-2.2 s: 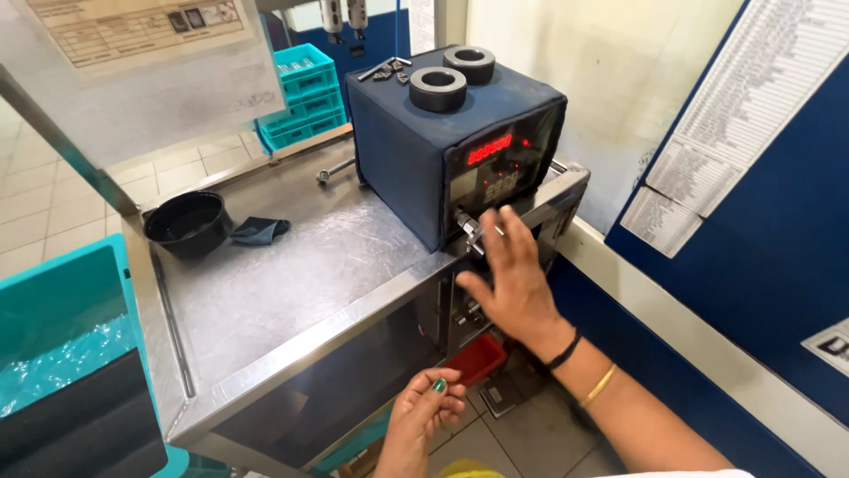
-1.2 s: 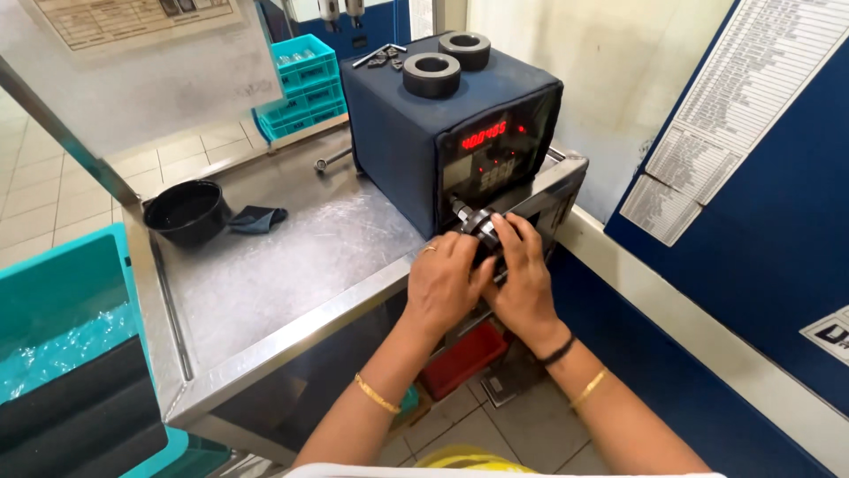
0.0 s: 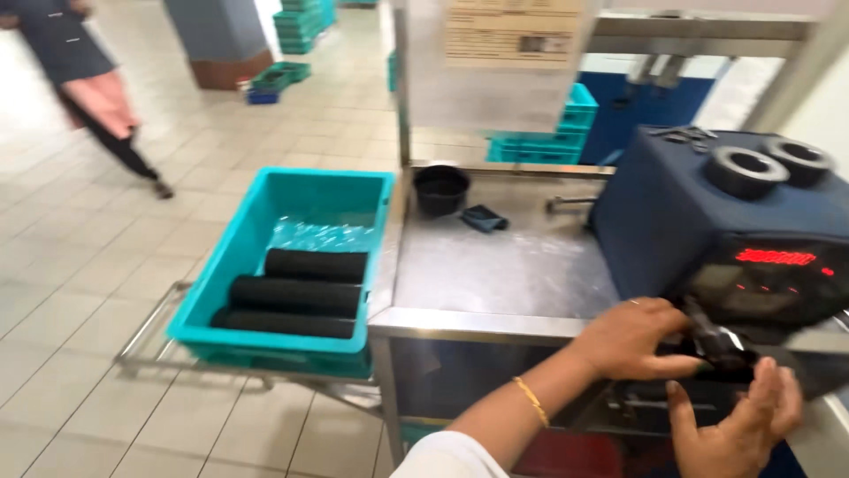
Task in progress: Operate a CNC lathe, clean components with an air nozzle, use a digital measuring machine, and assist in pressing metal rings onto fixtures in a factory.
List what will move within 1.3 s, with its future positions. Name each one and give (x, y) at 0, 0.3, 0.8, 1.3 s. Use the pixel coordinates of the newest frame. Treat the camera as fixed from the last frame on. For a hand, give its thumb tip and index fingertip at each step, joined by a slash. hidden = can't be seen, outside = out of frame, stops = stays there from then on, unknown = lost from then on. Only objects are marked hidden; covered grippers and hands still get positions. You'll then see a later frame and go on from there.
black metal ring: (716, 353) (692, 349) (677, 419) (307, 214)
left hand: (691, 369)/(679, 333) (691, 370)/(678, 331) (663, 429)/(660, 396) (319, 221)/(305, 220)
right hand: (673, 385)/(760, 359) (670, 357)/(727, 326) (636, 404)/(694, 373) (482, 305)/(499, 268)

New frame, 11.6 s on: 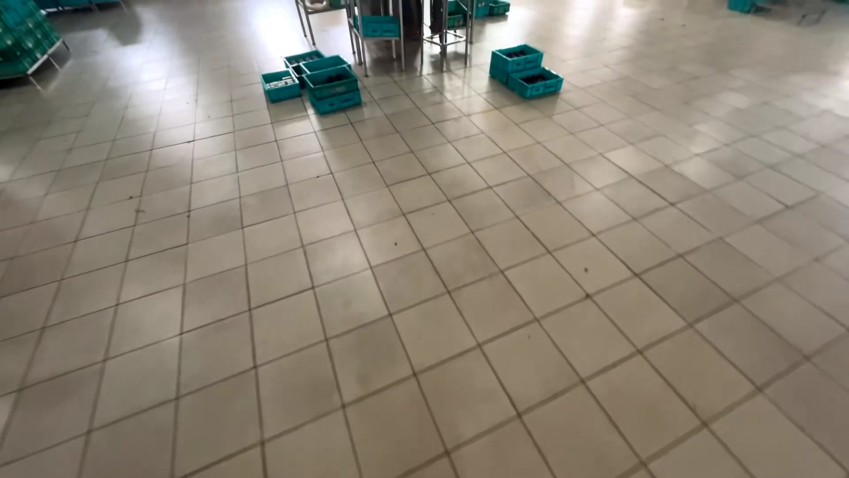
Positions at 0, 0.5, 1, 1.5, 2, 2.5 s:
black metal ring: hidden hidden (395, 139) (405, 62) (421, 26) (414, 2)

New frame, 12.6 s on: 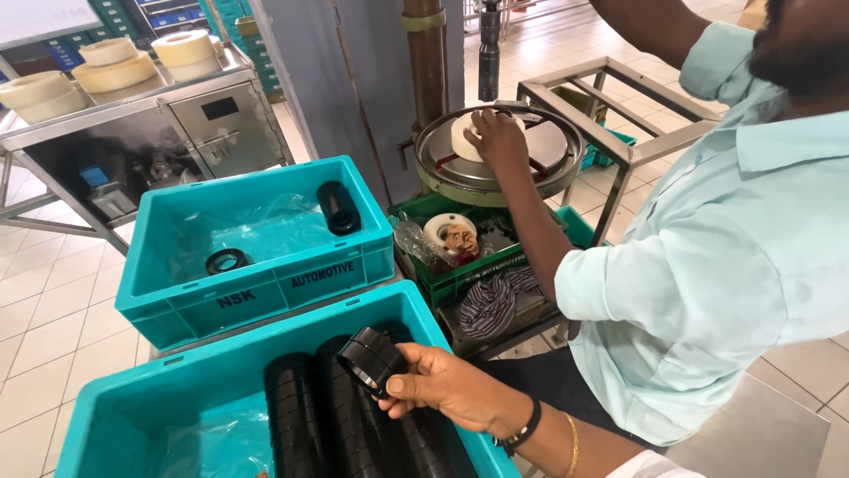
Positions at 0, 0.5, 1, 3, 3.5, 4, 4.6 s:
black metal ring: (371, 361) (374, 362) (379, 459) (504, 150) hidden hidden hidden
right hand: (391, 379)/(379, 375) (394, 380)/(382, 375) (430, 457)/(396, 433) (498, 165)/(515, 144) (444, 397)/(420, 378) (431, 428)/(419, 410) (440, 436)/(431, 424)

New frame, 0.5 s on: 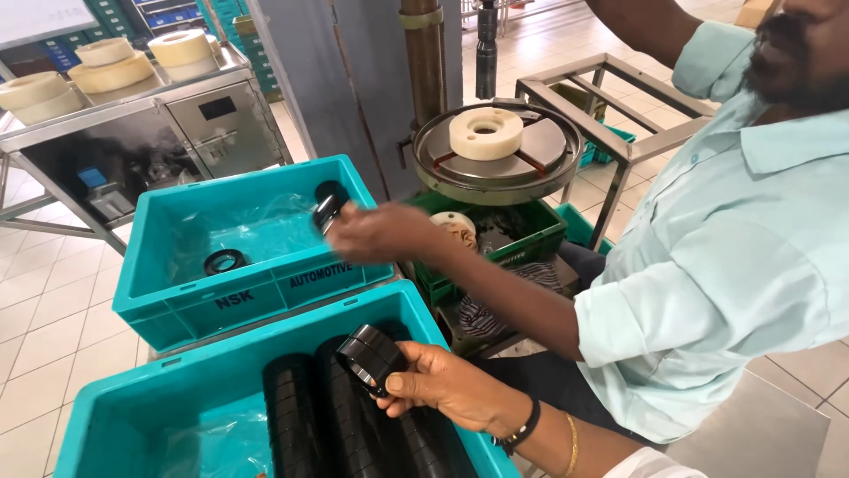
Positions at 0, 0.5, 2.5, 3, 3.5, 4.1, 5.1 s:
black metal ring: (370, 360) (373, 456) (500, 148) hidden hidden hidden hidden
left hand: (449, 234)/(423, 218) (352, 293)/(330, 277) unknown
right hand: (390, 377)/(378, 373) (423, 453)/(391, 430) (495, 163)/(512, 142) (438, 394)/(415, 376) (426, 425)/(414, 407) (435, 433)/(427, 421) (400, 408)/(409, 403)

